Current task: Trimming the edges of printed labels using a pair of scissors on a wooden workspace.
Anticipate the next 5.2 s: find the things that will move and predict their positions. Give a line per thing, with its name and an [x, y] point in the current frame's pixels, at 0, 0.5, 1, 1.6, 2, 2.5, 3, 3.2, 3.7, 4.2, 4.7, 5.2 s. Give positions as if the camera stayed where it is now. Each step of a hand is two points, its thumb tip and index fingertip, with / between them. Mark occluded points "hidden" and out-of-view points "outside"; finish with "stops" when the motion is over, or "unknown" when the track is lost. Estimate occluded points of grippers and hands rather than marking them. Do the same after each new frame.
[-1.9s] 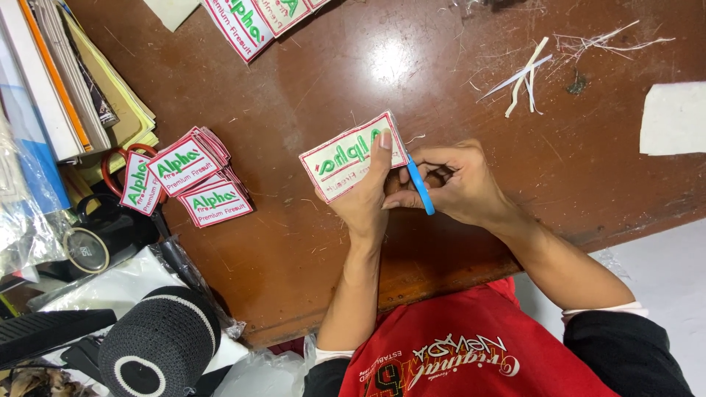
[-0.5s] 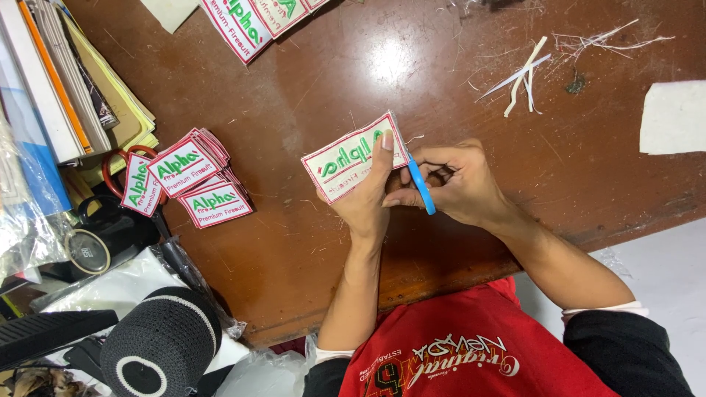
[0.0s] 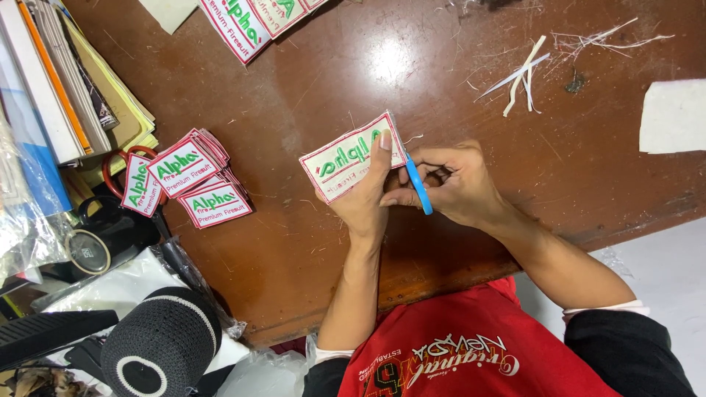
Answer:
white embroidered Alpha label with red border: [353, 156] [354, 157] [354, 156] [356, 157] [359, 158] [361, 158] [363, 158] [365, 159] [352, 159] [319, 152] [325, 148] [331, 145]
blue-handled scissors: [411, 168] [412, 167] [411, 165] [413, 163] [416, 161] [418, 160] [419, 158] [420, 157] [425, 152] [408, 159] [402, 179] [403, 172]
left hand: [393, 127]/[385, 153] [394, 129]/[386, 153] [396, 130]/[386, 150] [398, 133]/[388, 148] [404, 134]/[392, 148] [405, 137]/[393, 149] [408, 138]/[397, 149] [408, 136]/[394, 145] [392, 133]/[381, 144] [355, 138]/[341, 140] [370, 142]/[343, 131] [377, 142]/[352, 129]
right hand: [388, 196]/[406, 185] [388, 197]/[406, 184] [385, 195]/[405, 186] [387, 193]/[409, 185] [392, 195]/[410, 182] [394, 195]/[410, 185] [394, 189]/[410, 183] [395, 185]/[413, 184] [396, 189]/[407, 178] [384, 203]/[394, 185] [386, 227]/[385, 196] [388, 216]/[389, 188]

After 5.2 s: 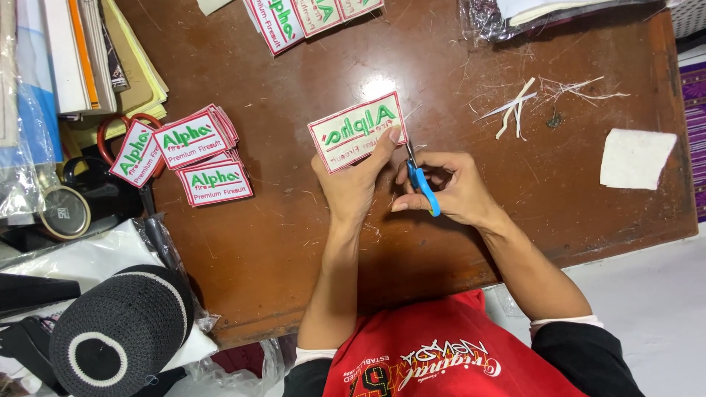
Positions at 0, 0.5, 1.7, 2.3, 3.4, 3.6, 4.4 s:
white embroidered Alpha label with red border: [359, 131] [355, 135] [337, 121] stops
blue-handled scissors: [415, 169] [422, 164] [399, 167] [402, 165] stops
left hand: [402, 134]/[380, 120] [387, 134]/[357, 108] [374, 125]/[360, 120] [386, 137]/[358, 115] [382, 138]/[359, 118] stops
right hand: [396, 207]/[399, 182] [394, 199]/[401, 176] [386, 206]/[388, 164] stops

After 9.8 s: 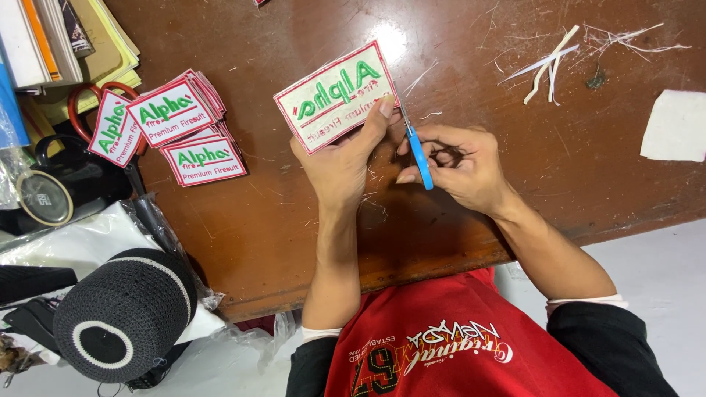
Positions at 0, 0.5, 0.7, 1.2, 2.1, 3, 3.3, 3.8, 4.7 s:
white embroidered Alpha label with red border: [338, 96] [337, 99] [338, 101] [341, 101] [339, 101] [346, 101] [350, 103] stops

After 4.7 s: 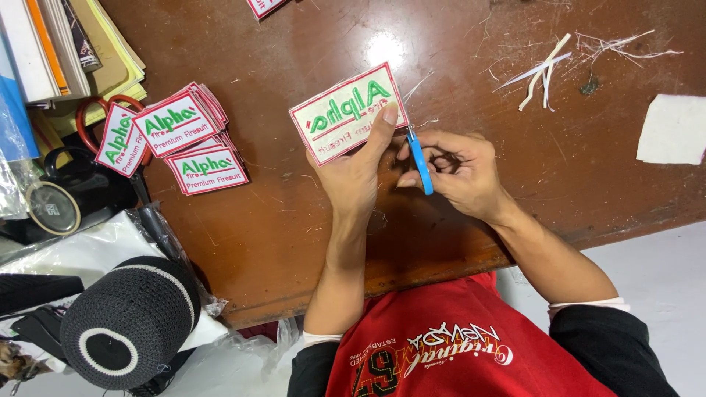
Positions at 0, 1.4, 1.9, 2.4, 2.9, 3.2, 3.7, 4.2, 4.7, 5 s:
white embroidered Alpha label with red border: [349, 114] [341, 118] [344, 120] [346, 120] [348, 121] [348, 121] [341, 125] [355, 128] stops
left hand: [395, 118]/[359, 89] [384, 111]/[352, 90] [394, 111]/[366, 94] [394, 113]/[368, 97] [400, 119]/[373, 101] [395, 115]/[368, 98] [385, 113]/[362, 103] [399, 107]/[387, 113] [397, 105]/[385, 112] [397, 104]/[381, 106]

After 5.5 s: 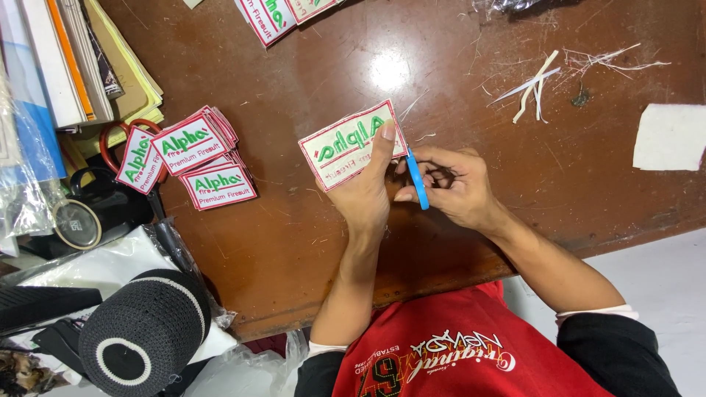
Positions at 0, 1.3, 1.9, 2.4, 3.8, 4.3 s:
left hand: [393, 121]/[379, 123] [393, 125]/[379, 125] [387, 124]/[379, 130] [376, 122]/[370, 132] stops

